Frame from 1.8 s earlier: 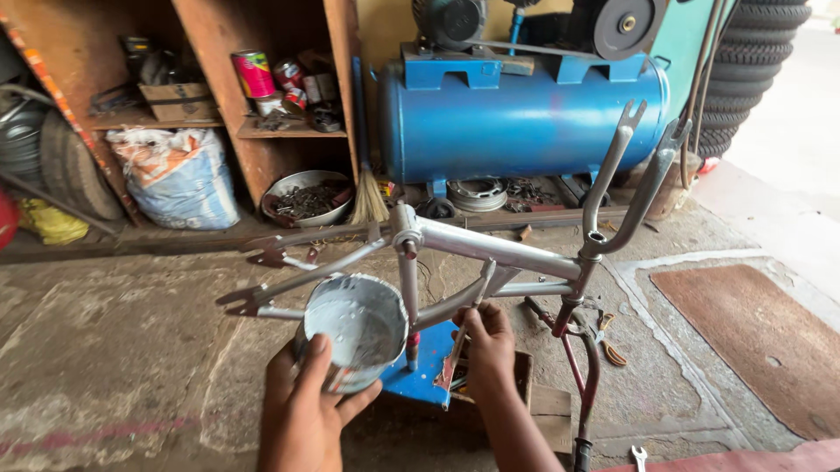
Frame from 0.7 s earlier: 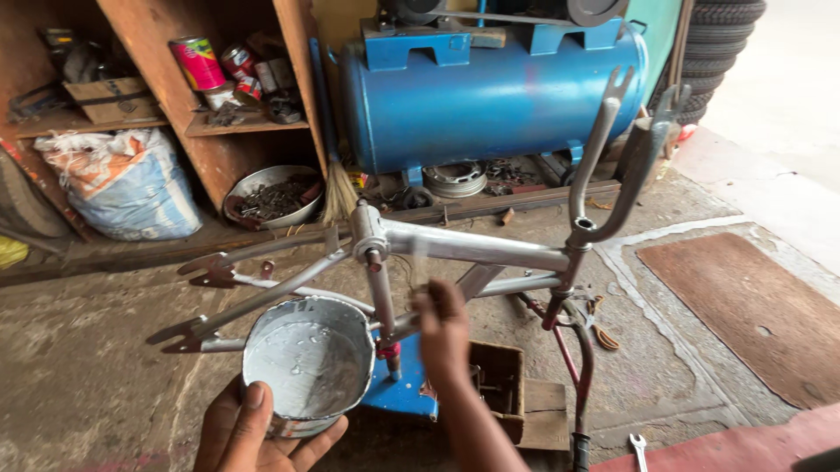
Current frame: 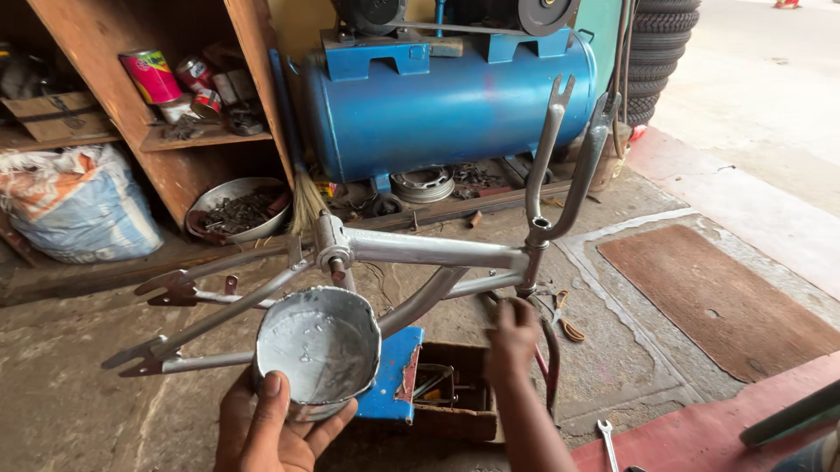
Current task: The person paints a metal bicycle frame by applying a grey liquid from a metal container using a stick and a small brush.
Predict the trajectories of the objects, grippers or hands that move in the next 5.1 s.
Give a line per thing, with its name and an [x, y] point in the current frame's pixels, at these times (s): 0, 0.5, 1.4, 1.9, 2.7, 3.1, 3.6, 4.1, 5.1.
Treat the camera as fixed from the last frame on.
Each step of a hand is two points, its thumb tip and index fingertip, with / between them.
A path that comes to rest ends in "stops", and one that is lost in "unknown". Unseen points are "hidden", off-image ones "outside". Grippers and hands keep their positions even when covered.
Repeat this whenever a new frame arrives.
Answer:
small metal paint tin: [318, 351] [300, 362] [371, 346] [378, 344] [406, 339] [397, 345] [408, 339] [416, 338] [421, 331]
small toothbrush-style brush: [395, 292] [394, 290] hidden hidden [543, 306] [525, 330] [498, 333] [543, 310] hidden
left hand: [273, 371]/[297, 341] [253, 385]/[285, 355] [338, 351]/[347, 340] [349, 349]/[351, 340] [382, 343]/[371, 337] [371, 344]/[369, 334] [383, 343]/[375, 337] [389, 343]/[365, 340] [407, 338]/[385, 331]
right hand: [502, 304]/[501, 300] [394, 308]/[391, 299] [512, 309]/[512, 305] [550, 302]/[547, 297] [560, 285]/[550, 284] [532, 318]/[528, 317] [504, 319]/[501, 317] [556, 308]/[549, 312] [581, 283]/[581, 277]

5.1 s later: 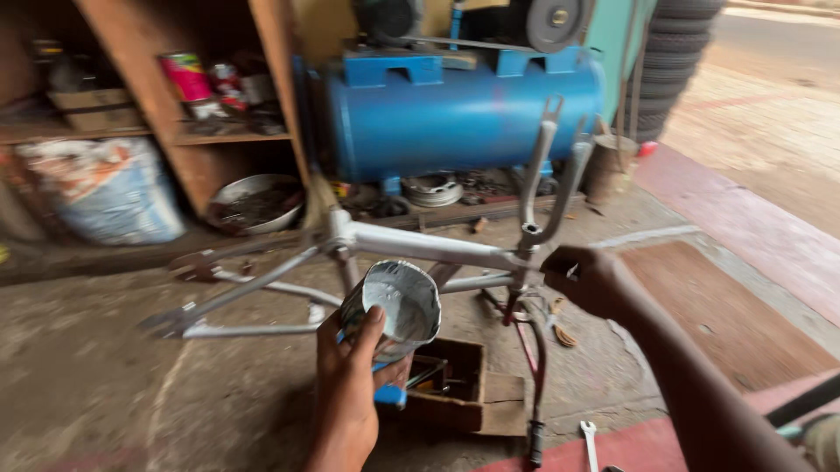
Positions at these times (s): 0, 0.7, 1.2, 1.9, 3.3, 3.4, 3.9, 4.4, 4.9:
small metal paint tin: [391, 309] [161, 433] [96, 417] [101, 406] [122, 275] [123, 276] [88, 286] [74, 332] [78, 338]
small toothbrush-style brush: hidden [267, 278] [178, 368] [218, 348] [169, 256] [165, 254] [131, 239] [188, 349] [237, 302]
left hand: [376, 314]/[361, 310] [125, 448]/[132, 430] [79, 442]/[41, 434] [60, 423]/[60, 418] [74, 276]/[111, 280] [70, 280]/[114, 283] [30, 303]/[63, 299] [18, 338]/[64, 331] [20, 347]/[70, 339]
right hand: [548, 277]/[549, 272] [309, 292]/[297, 269] [215, 359]/[210, 348] [253, 342]/[246, 330] [197, 270]/[180, 244] [201, 266]/[187, 246] [153, 285]/[159, 252] [172, 369]/[181, 356] [223, 327]/[234, 318]

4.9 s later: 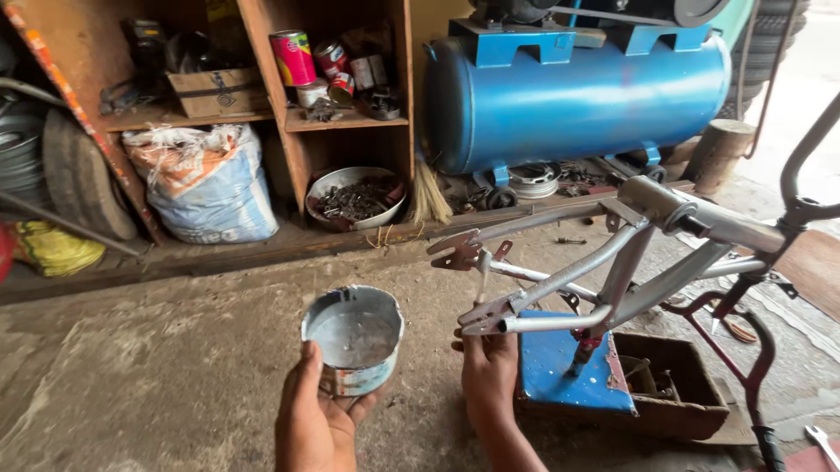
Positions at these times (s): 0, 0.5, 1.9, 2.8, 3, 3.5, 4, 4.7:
small metal paint tin: [352, 338] [354, 330] [363, 326] [375, 334] [370, 333] [387, 328] stops
small toothbrush-style brush: [479, 295] [466, 282] [477, 284] [521, 363] [529, 378] [625, 268] [548, 266] [610, 278]
left hand: [306, 350]/[332, 340] [307, 331]/[336, 327] [319, 323]/[343, 327] [335, 330]/[361, 331] [329, 329]/[355, 328] [347, 323]/[374, 326] stops
right hand: [470, 324]/[476, 314] [462, 298]/[468, 287] [474, 304]/[476, 290] [511, 335]/[511, 326] [545, 370]/[544, 360] [644, 297]/[638, 281] [578, 285]/[573, 276] [619, 303]/[621, 290]

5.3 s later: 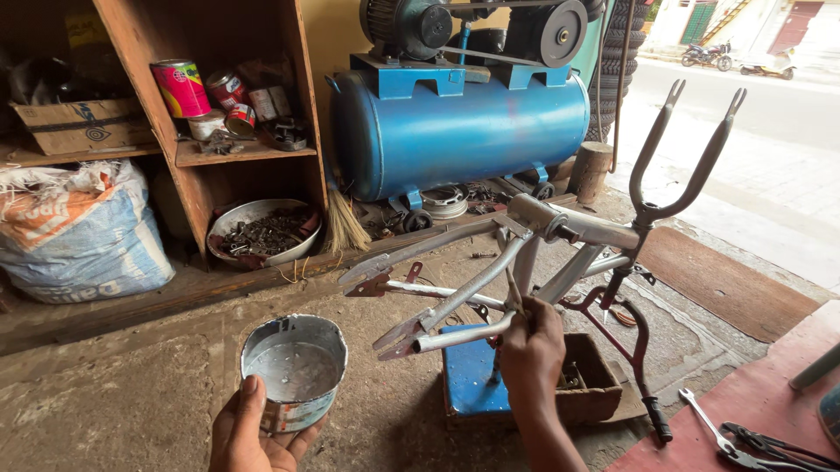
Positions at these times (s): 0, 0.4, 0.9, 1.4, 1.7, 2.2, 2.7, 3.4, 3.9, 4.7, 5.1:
small metal paint tin: [294, 370] [287, 375] [298, 402] [280, 399] [278, 395] [295, 401] [270, 406] [280, 399] [254, 391] stops
small toothbrush-style brush: [513, 286] [524, 312] [366, 406] [356, 399] [369, 394] [436, 354] [381, 325] [379, 330] [381, 322] [349, 328] [336, 338]
left hand: [252, 370]/[280, 370] [245, 385]/[252, 387] [289, 410]/[263, 400] [270, 405]/[244, 409] [244, 403]/[253, 401] [257, 412]/[273, 405] [230, 415]/[251, 407] [245, 407]/[258, 407] [212, 406]/[218, 404] [207, 403]/[212, 405] [205, 404]/[211, 402]
right hand: [519, 318]/[519, 303] [530, 341]/[530, 333] [405, 423]/[393, 408] [396, 410]/[381, 397] [394, 425]/[385, 412] [429, 376]/[430, 365] [392, 357]/[388, 336] [384, 360]/[381, 347] [377, 356]/[370, 360] [365, 358]/[359, 344] [353, 364]/[347, 361]

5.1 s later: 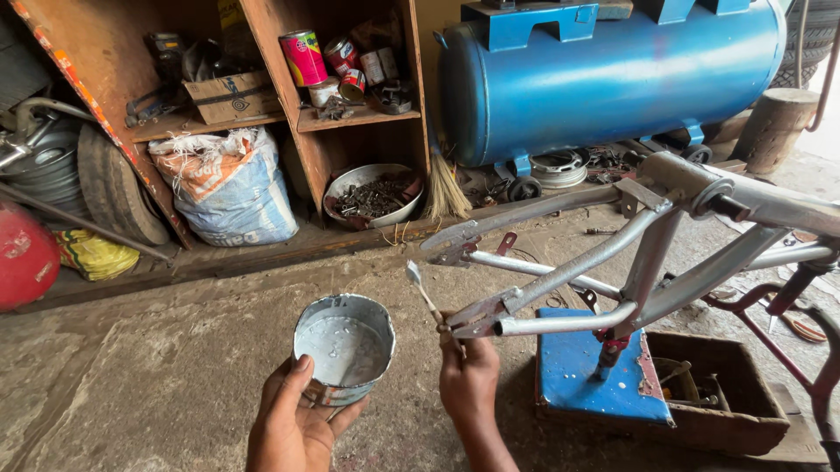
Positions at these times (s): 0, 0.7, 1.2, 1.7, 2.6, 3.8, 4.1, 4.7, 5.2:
small metal paint tin: [343, 347] [347, 347] [356, 348] [353, 351] [349, 349] [362, 346] [364, 345] [369, 349] [455, 351]
small toothbrush-style brush: [432, 308] [455, 298] [481, 277] [455, 296] [465, 301] [447, 303] [467, 293] [528, 285] [603, 275]
left hand: [300, 356]/[310, 353] [305, 353]/[314, 351] [317, 354]/[322, 355] [313, 355]/[320, 357] [309, 355]/[316, 356] [322, 350]/[331, 352] [324, 350]/[333, 352] [329, 354]/[336, 354] [434, 347]/[425, 356]
right hand: [448, 338]/[442, 333] [457, 334]/[453, 330] [475, 326]/[469, 318] [455, 337]/[451, 338] [456, 337]/[448, 338] [454, 332]/[451, 312] [473, 334]/[466, 332] [528, 362]/[528, 348] [643, 289]/[632, 277]

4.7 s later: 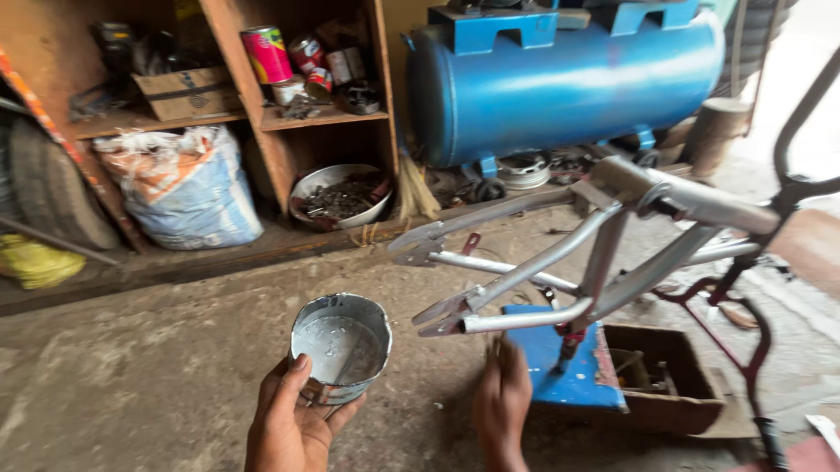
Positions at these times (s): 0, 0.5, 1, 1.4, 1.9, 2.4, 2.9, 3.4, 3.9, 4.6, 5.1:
small metal paint tin: [340, 347] [425, 345] [427, 343] [426, 340] [427, 339] [425, 339] [423, 340] [417, 343] [407, 357] [412, 393] [407, 391]
small toothbrush-style brush: [494, 280] [562, 270] [529, 265] [543, 250] [533, 259] [538, 256] [528, 255] [556, 247] [610, 363] [491, 411] [483, 412]
left hand: [300, 353]/[307, 353] [405, 342]/[396, 352] [403, 337]/[395, 351] [403, 334]/[393, 349] [403, 332]/[395, 348] [403, 333]/[394, 345] [401, 334]/[390, 349] [395, 341]/[385, 350] [383, 360]/[378, 354] [392, 395]/[378, 370] [392, 396]/[375, 363]
right hand: [495, 355]/[495, 341] [597, 282]/[588, 270] [562, 267]/[563, 275] [571, 264]/[565, 260] [569, 264]/[565, 261] [573, 258]/[572, 248] [557, 269]/[557, 257] [583, 276]/[577, 260] [621, 379]/[611, 363] [518, 416]/[524, 407] [511, 421]/[518, 413]

